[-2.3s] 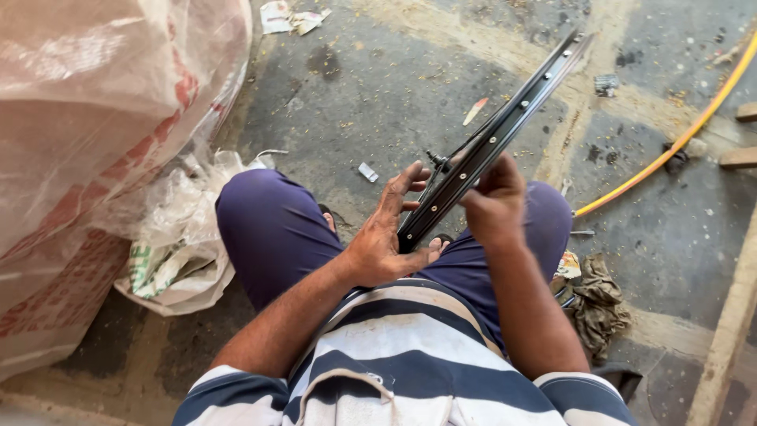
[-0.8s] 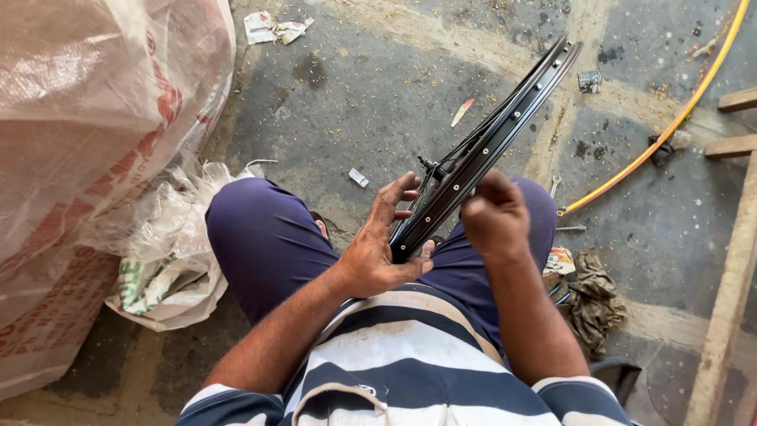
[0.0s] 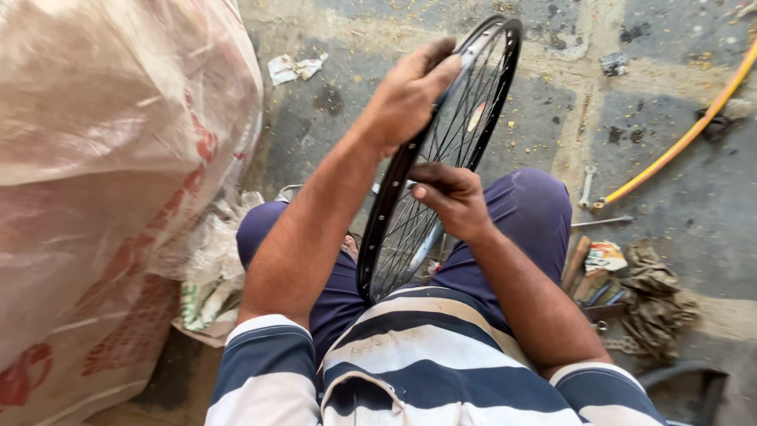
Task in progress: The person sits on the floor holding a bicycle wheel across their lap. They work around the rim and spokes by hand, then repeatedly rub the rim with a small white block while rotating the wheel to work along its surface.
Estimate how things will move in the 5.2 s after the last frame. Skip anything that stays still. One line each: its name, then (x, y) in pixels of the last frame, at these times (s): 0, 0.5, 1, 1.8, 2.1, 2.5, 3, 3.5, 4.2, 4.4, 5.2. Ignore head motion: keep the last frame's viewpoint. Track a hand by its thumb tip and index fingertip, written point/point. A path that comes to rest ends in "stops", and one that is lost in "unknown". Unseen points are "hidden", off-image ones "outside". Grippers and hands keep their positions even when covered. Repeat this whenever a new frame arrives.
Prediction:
black spoked bicycle wheel: (440, 160) (421, 174) (415, 180) (418, 175) (414, 168) (416, 173) stops
small round silvery-white spoke key: hidden (347, 242) (330, 216) (335, 211) (332, 210) (329, 210) (329, 213) (327, 213) (329, 208) stops
left hand: (454, 71)/(452, 41) (324, 213)/(320, 172) (315, 218)/(313, 193) (316, 215)/(313, 188) (313, 211)/(312, 184) stops
right hand: (418, 191)/(411, 178) (353, 265)/(346, 253) (333, 217)/(330, 204) (336, 222)/(339, 207) (327, 214)/(318, 199) (328, 200)/(321, 201) (322, 226)/(320, 201) (321, 223)/(316, 201) (330, 216)/(330, 202) (328, 219)/(323, 199) (328, 219)/(331, 200)

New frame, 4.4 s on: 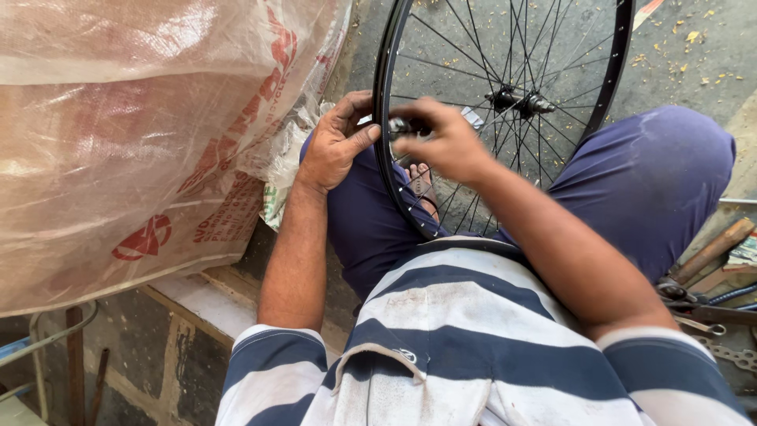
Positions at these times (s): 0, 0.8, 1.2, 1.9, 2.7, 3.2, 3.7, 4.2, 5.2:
right hand: (393, 145)/(392, 120) (395, 144)/(402, 122) (393, 143)/(401, 118) (392, 141)/(387, 118) (409, 125)/(411, 108) (395, 131)/(401, 102) (396, 137)/(399, 112) stops

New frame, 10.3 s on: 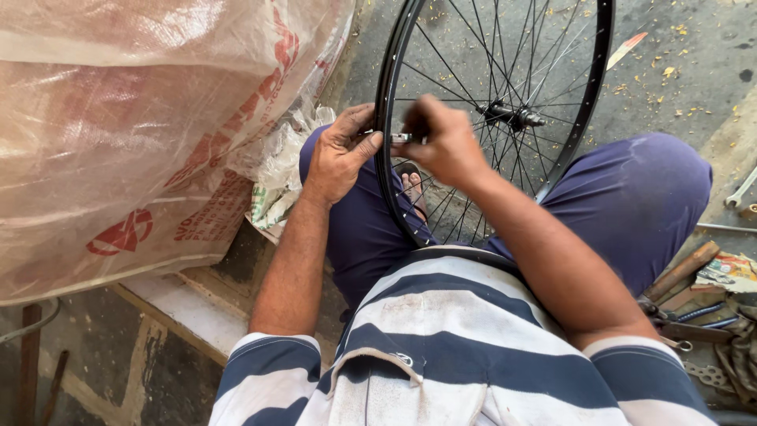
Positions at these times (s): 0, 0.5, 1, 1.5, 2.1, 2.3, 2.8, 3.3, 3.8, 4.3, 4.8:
small round silvery-white spoke key: (401, 138) (401, 139) (404, 135) (423, 124) (398, 135) (398, 137) (399, 134) (401, 140) (403, 134) (396, 138) (398, 131)
left hand: (380, 139)/(382, 110) (380, 139)/(382, 110) (382, 135)/(386, 110) (383, 102)/(392, 99) (378, 135)/(380, 116) (379, 136)/(380, 113) (380, 134)/(382, 111) (382, 133)/(384, 110) (386, 133)/(388, 108) (387, 55)/(398, 57) (379, 134)/(381, 119)
right hand: (396, 150)/(404, 126) (399, 149)/(399, 124) (397, 151)/(405, 127) (416, 142)/(421, 124) (395, 150)/(399, 132) (397, 152)/(396, 127) (395, 152)/(400, 133) (400, 152)/(401, 124) (400, 145)/(401, 127) (395, 159)/(400, 141) (399, 132)/(403, 121)

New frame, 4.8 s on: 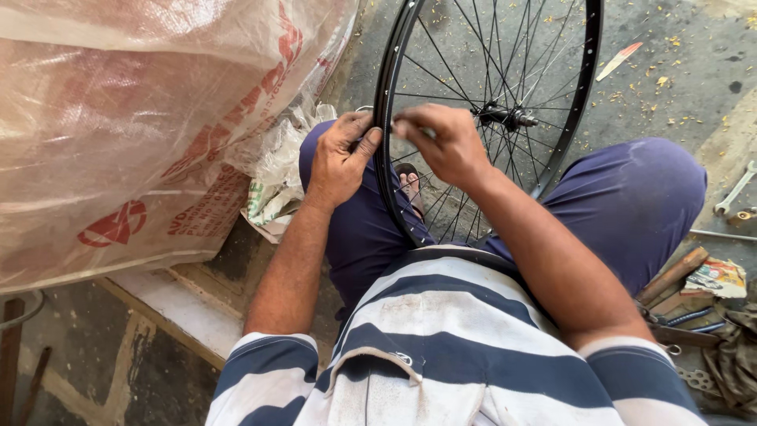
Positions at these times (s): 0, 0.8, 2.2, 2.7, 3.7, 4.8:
left hand: (379, 132)/(381, 117) (380, 131)/(383, 109) (381, 131)/(383, 107) (381, 103)/(384, 86) (378, 139)/(378, 119) (379, 139)/(380, 114)
right hand: (399, 130)/(403, 120) (393, 144)/(403, 121) (397, 147)/(404, 122) (396, 144)/(396, 115) (396, 152)/(398, 132) (399, 154)/(404, 129)

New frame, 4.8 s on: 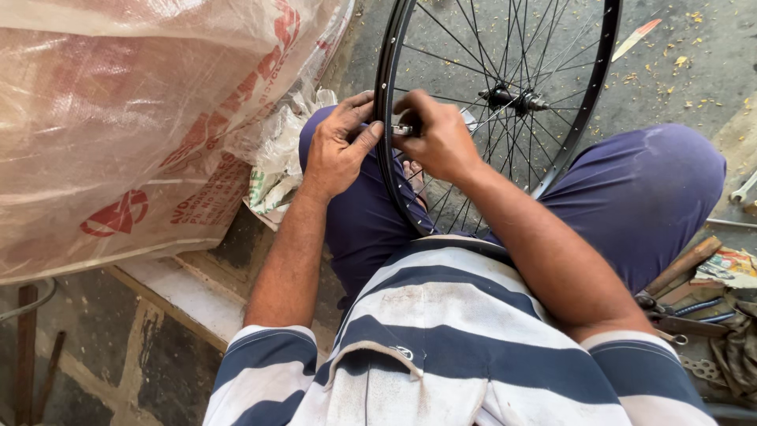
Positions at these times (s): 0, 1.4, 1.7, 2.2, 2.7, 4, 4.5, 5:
black spoked bicycle wheel: (505, 98) (505, 102) (505, 96) (503, 87) (507, 82) (507, 98) stops
right hand: (401, 141)/(407, 115) (406, 135)/(406, 114) (405, 129)/(403, 114) (393, 133)/(392, 103) (393, 125)/(391, 103) (399, 138)/(408, 115) (404, 127)/(412, 108) (396, 137)/(391, 114)

